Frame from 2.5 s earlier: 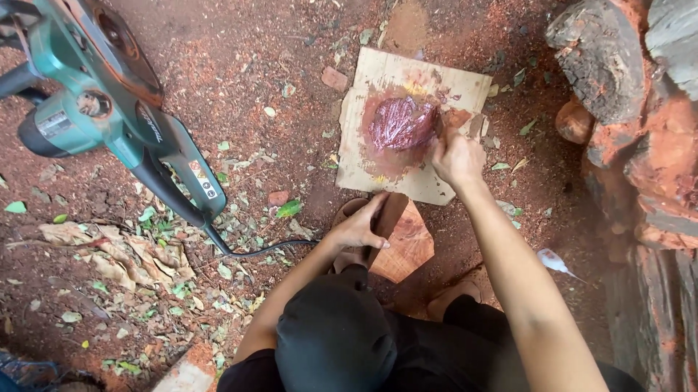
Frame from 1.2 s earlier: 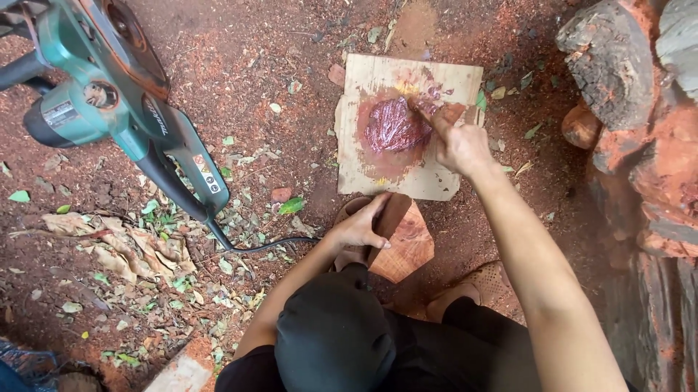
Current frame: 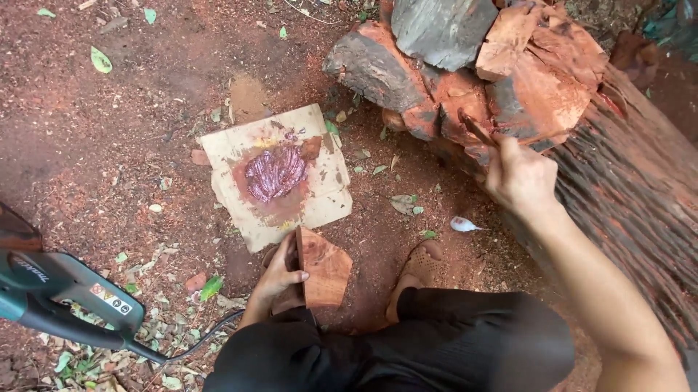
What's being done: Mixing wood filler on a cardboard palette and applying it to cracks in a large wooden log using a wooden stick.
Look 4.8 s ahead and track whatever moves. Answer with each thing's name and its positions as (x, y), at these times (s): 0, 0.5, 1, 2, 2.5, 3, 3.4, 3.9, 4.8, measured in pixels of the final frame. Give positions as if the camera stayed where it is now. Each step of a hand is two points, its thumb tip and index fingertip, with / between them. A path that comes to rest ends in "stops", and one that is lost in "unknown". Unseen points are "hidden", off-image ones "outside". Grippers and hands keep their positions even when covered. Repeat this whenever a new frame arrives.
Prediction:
flat wooden spatula stick: (478, 131) (466, 137) (479, 144) (491, 141) (481, 150) (496, 139) (519, 137) (486, 131) (481, 153)
right hand: (491, 154)/(492, 142) (467, 170)/(467, 147) (494, 159)/(490, 139) (509, 162)/(504, 150) (486, 183)/(484, 159) (525, 136)/(519, 146) (544, 130)/(539, 137) (503, 128)/(500, 131) (484, 183)/(478, 165)

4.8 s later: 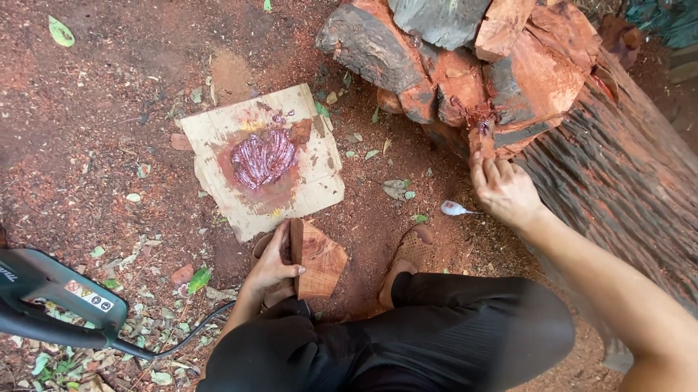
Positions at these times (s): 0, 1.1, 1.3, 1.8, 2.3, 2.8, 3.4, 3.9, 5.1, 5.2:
flat wooden spatula stick: (482, 139) (493, 104) (437, 125) (291, 180) (286, 174) stops
wedge-shaped wood block with dark bark: (317, 259) (311, 262) (304, 267) (169, 273) (218, 185) (378, 97) (368, 99) (362, 103) (441, 115) (439, 120)
left hand: (300, 273)/(287, 221) (297, 274)/(280, 223) (284, 283)/(269, 232) (171, 294)/(115, 263) (245, 232)/(165, 135) (427, 100)/(460, 86) (422, 103)/(457, 89) (409, 105)/(456, 96) (409, 105)/(407, 106) (408, 106)/(406, 107)
right hand: (485, 171)/(478, 152) (514, 96)/(508, 94) (456, 139)/(449, 122) (309, 194)/(300, 182) (365, 218)/(346, 195) (387, 229)/(381, 217) (362, 227)/(357, 217) (361, 226)/(354, 216) (447, 87)/(468, 34) (446, 88)/(468, 37)

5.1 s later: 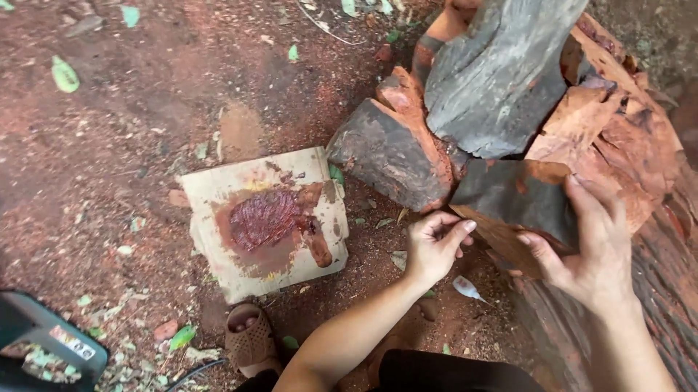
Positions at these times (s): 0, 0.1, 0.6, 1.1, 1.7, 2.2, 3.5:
wedge-shaped wood block with dark bark: (515, 209) (511, 212) (525, 203) (551, 238) (521, 219) (534, 214) (528, 227)
left hand: (469, 229)/(467, 228) (468, 230)/(465, 229) (452, 215)/(453, 214) (511, 258)/(585, 212) (501, 232)/(527, 206) (506, 231)/(549, 197) (231, 278)/(222, 275)
right hand: (523, 235)/(570, 182) (521, 236)/(569, 184) (535, 227)/(588, 177) (586, 354)/(603, 334) (416, 314)/(413, 295) (413, 309)/(410, 290) (357, 217)/(357, 213)

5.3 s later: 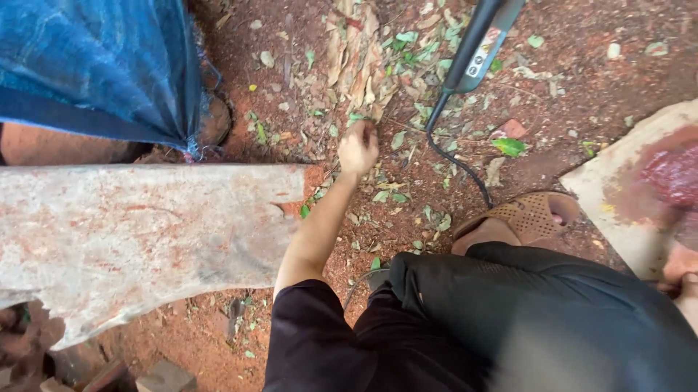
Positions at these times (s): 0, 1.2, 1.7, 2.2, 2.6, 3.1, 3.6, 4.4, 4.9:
flat wooden spatula stick: (681, 253) (617, 234) (651, 219) (650, 215) (654, 209) (646, 212) (693, 219) stops
small flat reddish wood chip: (645, 79) (645, 79) (645, 79) (639, 85) (600, 93) (539, 173) (652, 230) (650, 256) (674, 258)
left hand: (373, 132)/(373, 131) (593, 78)/(640, 62) (575, 98)/(581, 84) (613, 92)/(623, 90) (574, 100)/(587, 91) (527, 176)/(532, 167) (613, 226)/(634, 202) (606, 240)/(610, 236) (607, 228)/(591, 219)
right hand: (690, 276)/(688, 271) (628, 263)/(617, 258) (658, 248)/(648, 241) (657, 242)/(647, 235) (664, 237)/(653, 229) (650, 241)/(642, 232) (638, 235)/(634, 223) (632, 259)/(622, 266) (651, 252)/(655, 250)

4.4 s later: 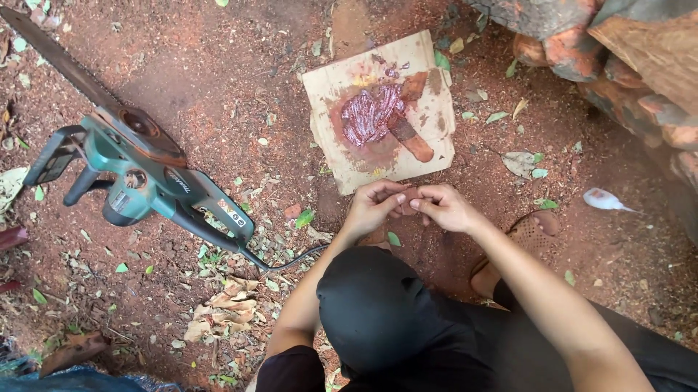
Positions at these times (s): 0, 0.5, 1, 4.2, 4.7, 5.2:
flat wooden spatula stick: (410, 138) (410, 138) (404, 149) (321, 21) (390, 110) (395, 133)
small flat reddish wood chip: (410, 199) (448, 154) (436, 153) hidden hidden hidden
left hand: (401, 197)/(403, 189) (413, 168)/(407, 166) (404, 162)/(393, 163) (306, 51)/(299, 60) (360, 133)/(362, 135) (357, 155)/(360, 162)
right hand: (413, 204)/(415, 213) (447, 154)/(447, 150) (440, 150)/(439, 149) (558, 362)/(572, 352) (591, 357)/(588, 359) (622, 302)/(623, 299)

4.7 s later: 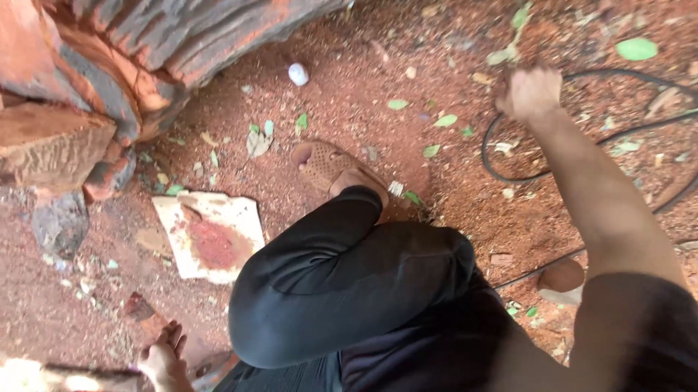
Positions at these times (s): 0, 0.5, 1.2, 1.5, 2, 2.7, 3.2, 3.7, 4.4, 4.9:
flat wooden spatula stick: (146, 318) (153, 323) (154, 323) (161, 328) (93, 365) (100, 319) (109, 327) (105, 323) (146, 304) (163, 305)
thin wood sliver: hidden hidden (398, 106) (394, 109) (281, 150) (159, 293) (151, 308) (170, 281) (120, 336) (116, 338)
left hand: (162, 330)/(166, 327) (170, 338)/(170, 341) (170, 340)/(168, 341) (173, 344)/(172, 342) (133, 371)/(129, 362) (152, 316)/(142, 320) (148, 315)/(146, 330) (143, 319)/(157, 326) (172, 328)/(195, 317) (189, 332)/(211, 324)
right hand: (511, 82)/(515, 87) (406, 65)/(404, 62) (399, 95)/(396, 88) (400, 107)/(394, 102) (305, 158)/(276, 147) (186, 283)/(174, 273) (263, 225)/(258, 226) (176, 276)/(186, 284) (133, 334)/(123, 333) (114, 336)/(111, 332)

